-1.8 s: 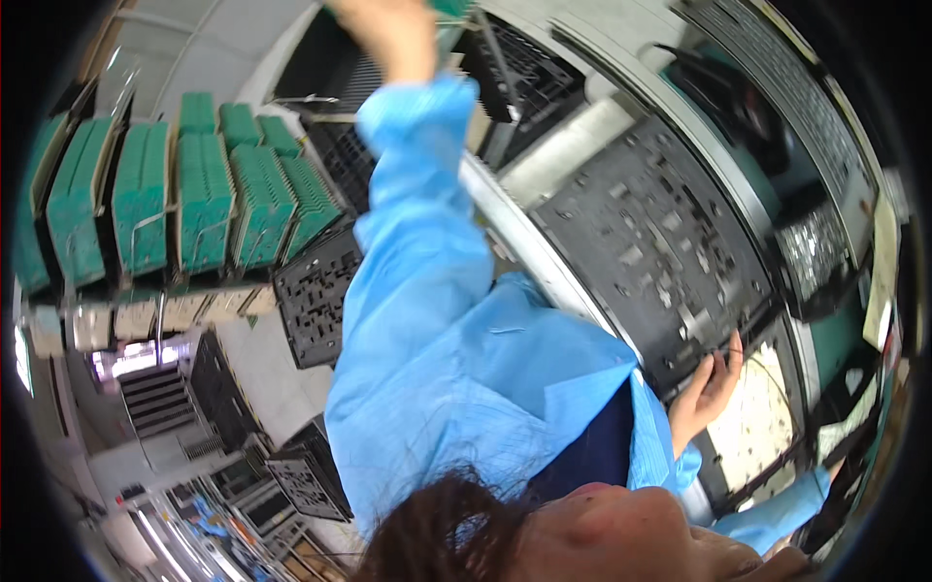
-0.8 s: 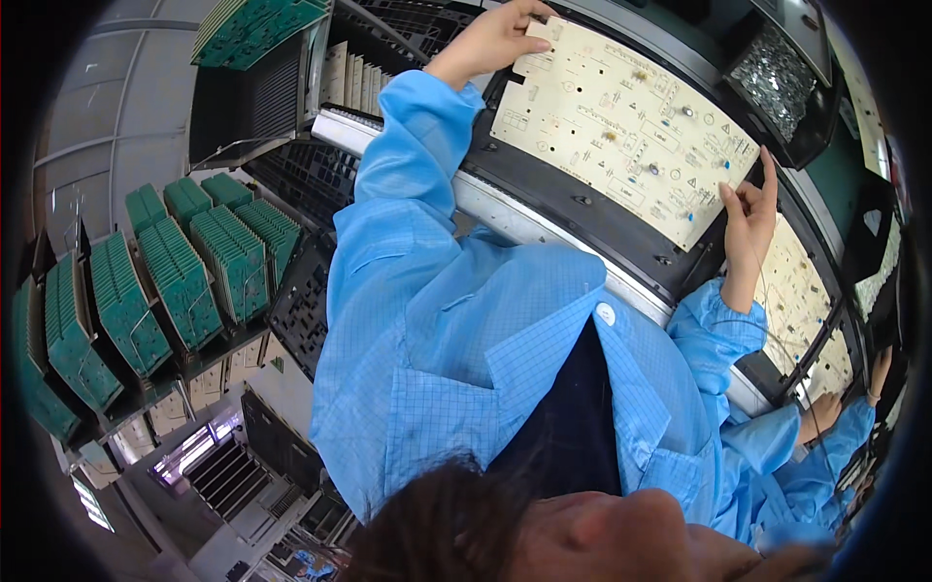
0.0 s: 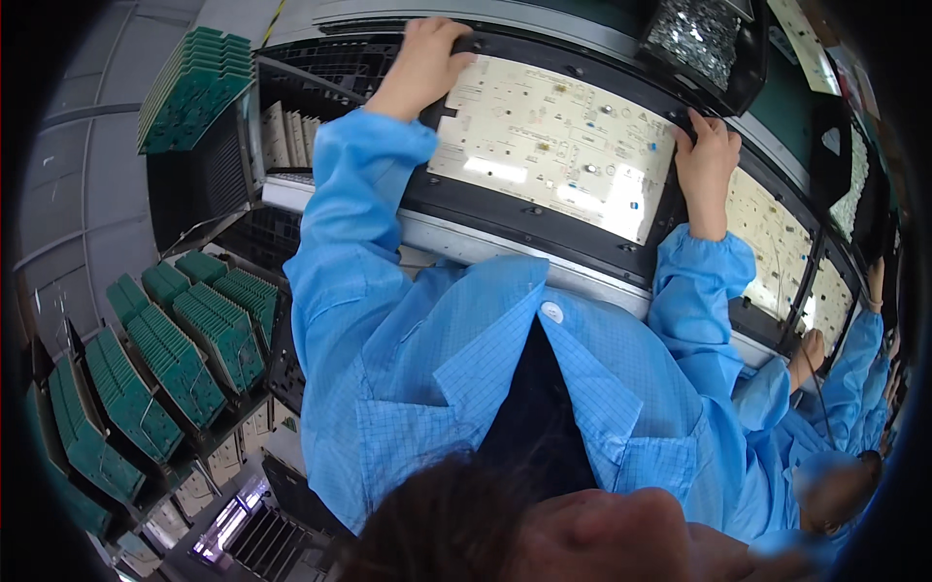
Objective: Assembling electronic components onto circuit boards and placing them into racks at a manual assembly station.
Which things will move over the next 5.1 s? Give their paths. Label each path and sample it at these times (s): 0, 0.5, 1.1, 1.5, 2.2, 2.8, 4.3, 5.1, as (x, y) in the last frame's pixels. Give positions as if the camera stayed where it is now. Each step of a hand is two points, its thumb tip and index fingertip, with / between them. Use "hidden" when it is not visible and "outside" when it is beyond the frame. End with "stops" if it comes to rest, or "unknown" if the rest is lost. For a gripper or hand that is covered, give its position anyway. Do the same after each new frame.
cream and green circuit board: (553, 145) (556, 144) (547, 143) (556, 143) (560, 146) (561, 147) (532, 133) (532, 133)
left hand: (476, 60)/(477, 35) (489, 52)/(489, 44) (468, 76)/(460, 59) (459, 74)/(461, 67) (443, 156)/(435, 134) (437, 150)/(437, 141) (442, 140)/(429, 122) (481, 80)/(476, 82)
right hand: (683, 129)/(691, 112) (668, 115)/(681, 113) (586, 81)/(580, 67) (693, 158)/(695, 139) (682, 209)/(688, 188) (661, 225)/(664, 212) (658, 43)/(663, 31) outside

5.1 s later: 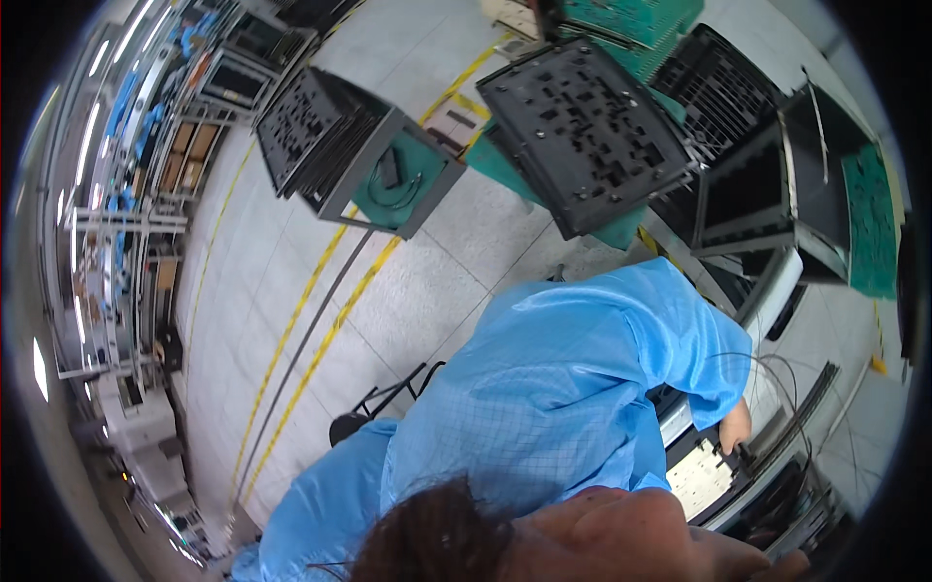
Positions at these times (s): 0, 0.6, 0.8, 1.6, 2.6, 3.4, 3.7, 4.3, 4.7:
handful of small electronic components: hidden hidden outside (604, 546) (606, 536) (594, 544) (598, 541) (643, 534) (645, 531)
left hand: (721, 456)/(721, 441) (713, 436)/(718, 431) (743, 417)/(740, 402) (703, 480)/(706, 483) (664, 526)/(668, 522) (658, 523)/(660, 517) (658, 526)/(664, 523) (663, 499)/(661, 505) (678, 514)/(678, 513)
right hand: (679, 569)/(678, 575) (661, 577)/outside outside/(664, 581) (610, 551)/(610, 547) (603, 540)/(605, 536) (594, 546)/(596, 542) (598, 546)/(602, 543) (645, 534)/(644, 542) (643, 535)/(643, 546)

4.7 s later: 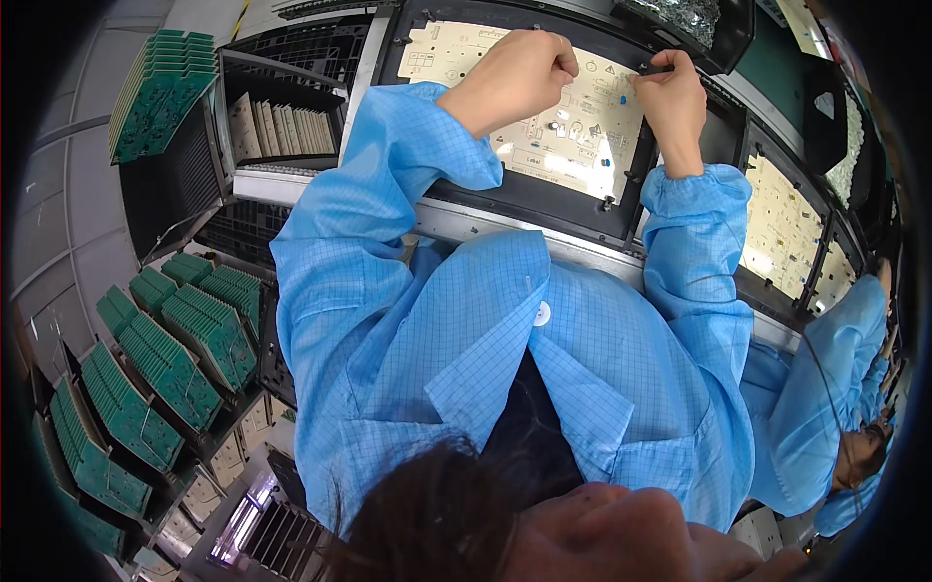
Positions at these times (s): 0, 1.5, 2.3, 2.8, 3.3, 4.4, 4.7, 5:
handful of small electronic components: (633, 77) (661, 110) (648, 82) (596, 127) (683, 131) (639, 139) (636, 136) (637, 132)
left hand: (563, 74)/(566, 70) (601, 94)/(603, 78) (571, 123)/(570, 116) (547, 115)/(552, 108) (613, 136)/(614, 129) (573, 137)/(581, 128) (567, 140)/(586, 128) (585, 127)/(590, 124)
right hand: (640, 78)/(657, 63) (664, 109)/(664, 104) (656, 85)/(663, 69) (613, 124)/(619, 109) (679, 132)/(680, 126) (641, 142)/(643, 136) (642, 142)/(643, 133) (643, 139)/(645, 125)

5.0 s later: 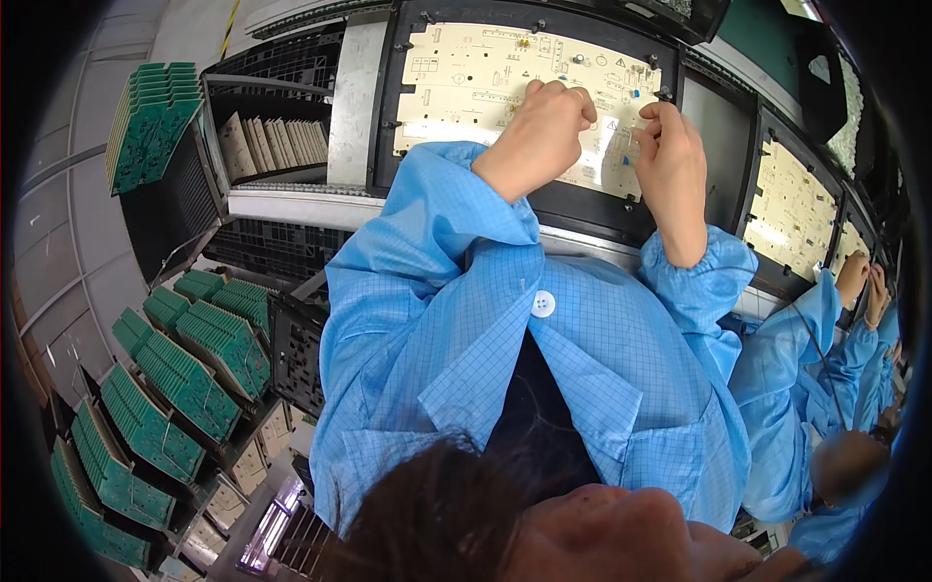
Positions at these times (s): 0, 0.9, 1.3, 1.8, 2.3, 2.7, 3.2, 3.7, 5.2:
cream and green circuit board: (527, 105) (527, 105) (527, 105) (527, 105) (527, 105) (527, 105) (527, 105) (617, 123) (658, 138)
black board carrier tray: (527, 113) (527, 113) (527, 113) (527, 113) (527, 113) (527, 113) (527, 113) (611, 133) (652, 148)
handful of small electronic components: (639, 122) (669, 134) (645, 133) (649, 126) (682, 134) (681, 135) (683, 132) hidden hidden
left hand: (582, 121)/(588, 117) (600, 65)/(608, 63) outside (622, 71)/(616, 70) (618, 120)/(620, 108) (623, 126)/(622, 119) (631, 131)/(626, 127) (463, 107)/(486, 65) (381, 409)/(373, 344)
right hand: (646, 130)/(648, 115) (672, 138)/(673, 130) (653, 136)/(655, 126) (655, 134)/(657, 119) (685, 140)/(687, 128) (687, 139)/(686, 128) (684, 141)/(686, 128) (730, 183)/(740, 167) (366, 265)/(332, 248)

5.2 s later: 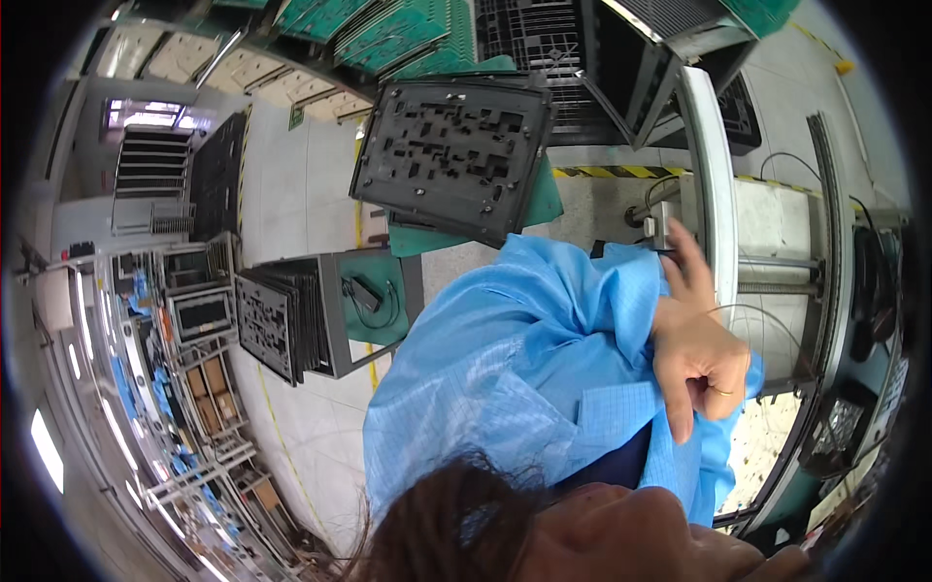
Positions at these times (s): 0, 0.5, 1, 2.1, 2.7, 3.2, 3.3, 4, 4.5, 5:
black board carrier tray: (454, 157) (460, 160) (436, 148) (733, 150) (773, 283) (780, 287) (781, 288) (776, 284) (778, 284) (772, 293)
cream and green circuit board: hidden hidden hidden hidden hidden outside outside outside outside (818, 266)
left hand: (677, 430)/(694, 367) (382, 144)/(368, 150) (375, 119)/(358, 130) outside (774, 155)/(756, 157) (786, 92)/(761, 51) (780, 45)/outside (765, 0)/outside outside (810, 116)/(820, 102)
right hand: (678, 273)/(689, 227) (766, 353)/(771, 349) (751, 353)/(753, 370) (741, 294)/(766, 277) (757, 368)/(758, 364) (770, 390)/(788, 404) (771, 393)/(791, 404) (756, 399)/(776, 403) (765, 404)/(781, 405) (813, 401)/(846, 410)

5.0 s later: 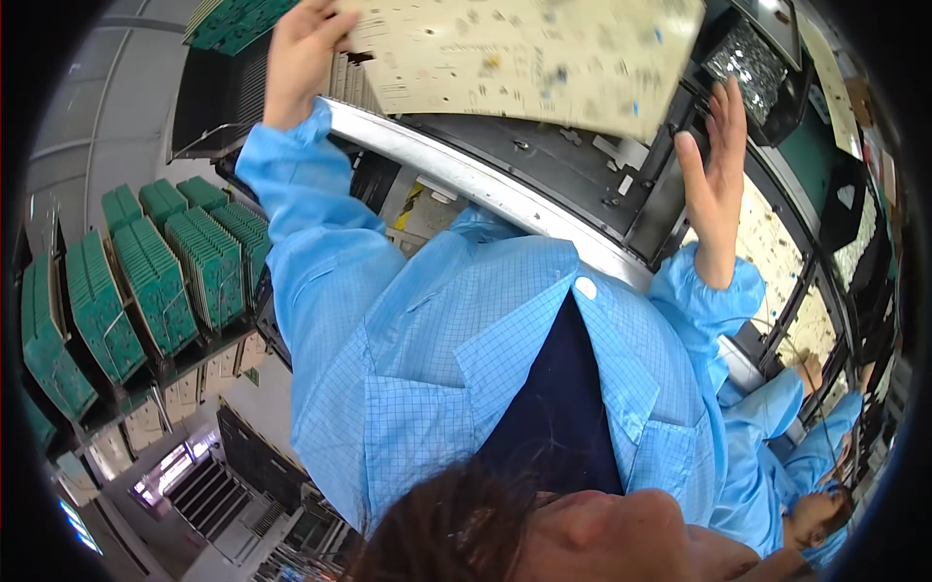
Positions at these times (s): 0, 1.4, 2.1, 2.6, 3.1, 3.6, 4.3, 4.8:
cream and green circuit board: (517, 58) (564, 101) (563, 100) (568, 101) (559, 96) (547, 95) (540, 97) (549, 95)
left hand: (345, 16)/outside (539, 175)/(555, 140) (516, 143)/(526, 140) (524, 139)/(536, 139) (479, 121)/(465, 98) (460, 114)/(447, 115) (461, 113)/(449, 109) (457, 87)/(462, 78)
right hand: (688, 131)/(731, 81) (676, 142)/(679, 124) (653, 200)/(662, 183) (644, 189)/(649, 178) (641, 189)/(646, 173) (582, 176)/(583, 155) (585, 170)/(583, 153) (587, 170)/(586, 154)

